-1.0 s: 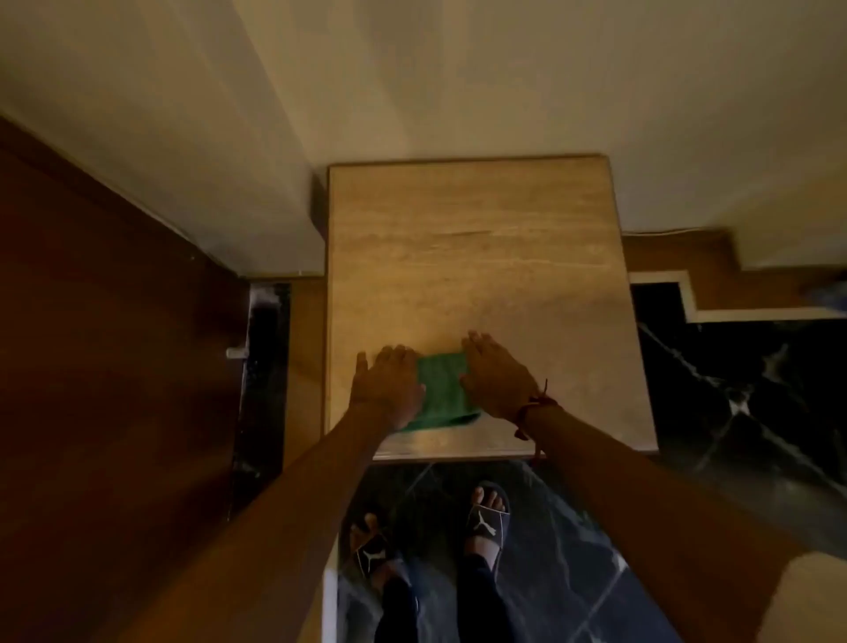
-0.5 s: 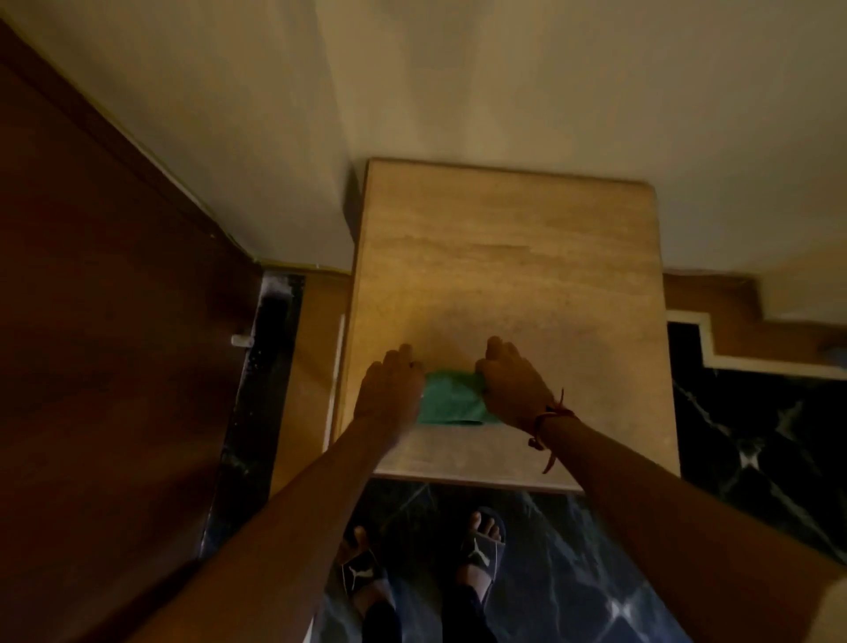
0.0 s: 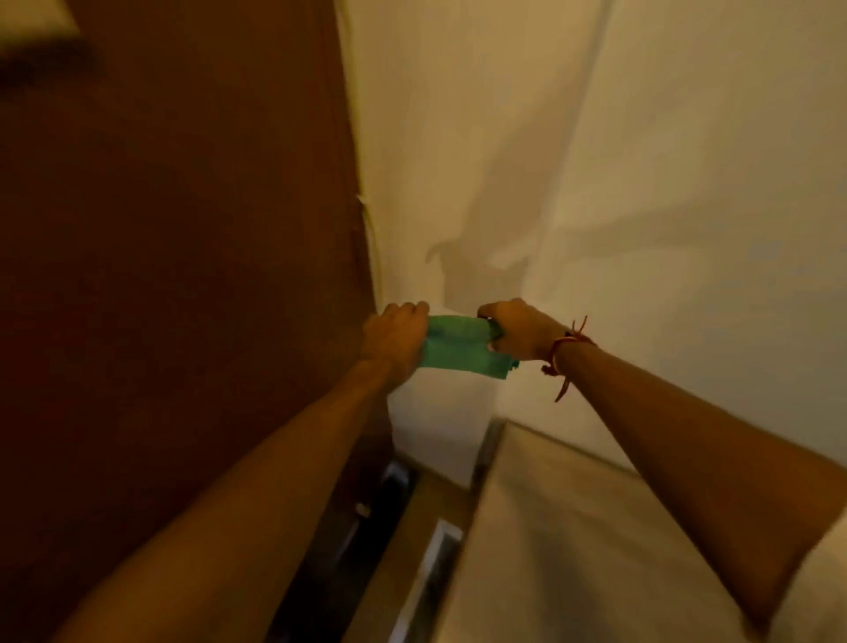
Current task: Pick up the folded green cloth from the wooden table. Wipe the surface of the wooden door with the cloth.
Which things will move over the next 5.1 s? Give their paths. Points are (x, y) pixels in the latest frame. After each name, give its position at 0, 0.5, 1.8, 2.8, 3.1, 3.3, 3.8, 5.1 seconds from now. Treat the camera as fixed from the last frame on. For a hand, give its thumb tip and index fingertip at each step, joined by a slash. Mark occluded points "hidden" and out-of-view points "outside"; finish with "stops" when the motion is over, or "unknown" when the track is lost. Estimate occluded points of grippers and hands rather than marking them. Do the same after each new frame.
folded green cloth: (458, 345) outside hidden hidden hidden hidden hidden hidden
left hand: (419, 337)/(420, 321) outside unknown
right hand: (494, 349)/(485, 339) outside unknown

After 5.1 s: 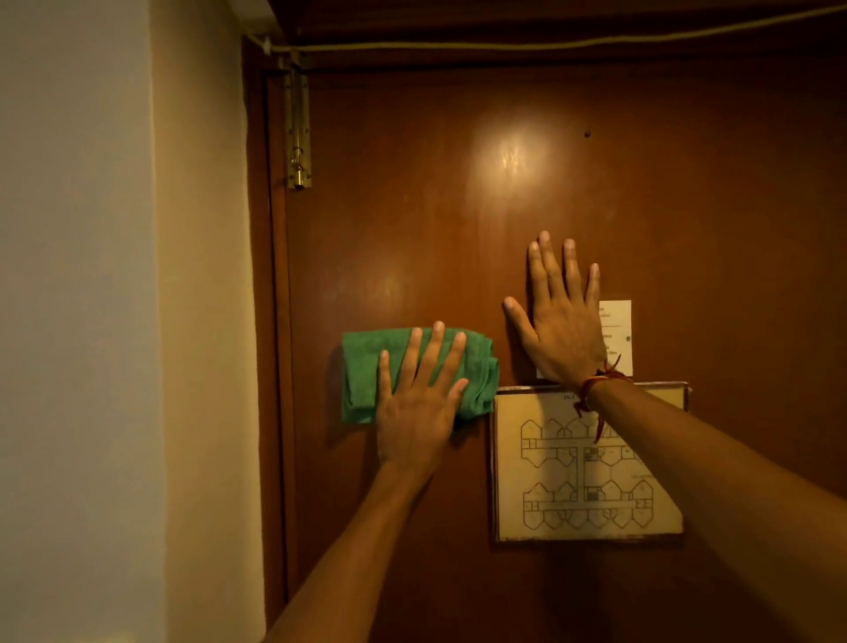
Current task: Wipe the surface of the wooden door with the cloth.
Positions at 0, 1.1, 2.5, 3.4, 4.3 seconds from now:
folded green cloth: (418, 377) (380, 298) (374, 390) (355, 289) outside
left hand: (459, 383)/(450, 336) (415, 298)/(409, 254) (412, 394)/(410, 349) (395, 271)/(371, 236) outside/(826, 639)
right hand: (510, 298)/(540, 247) (512, 299)/(540, 249) (518, 299)/(540, 253) (504, 283)/(525, 271) outside

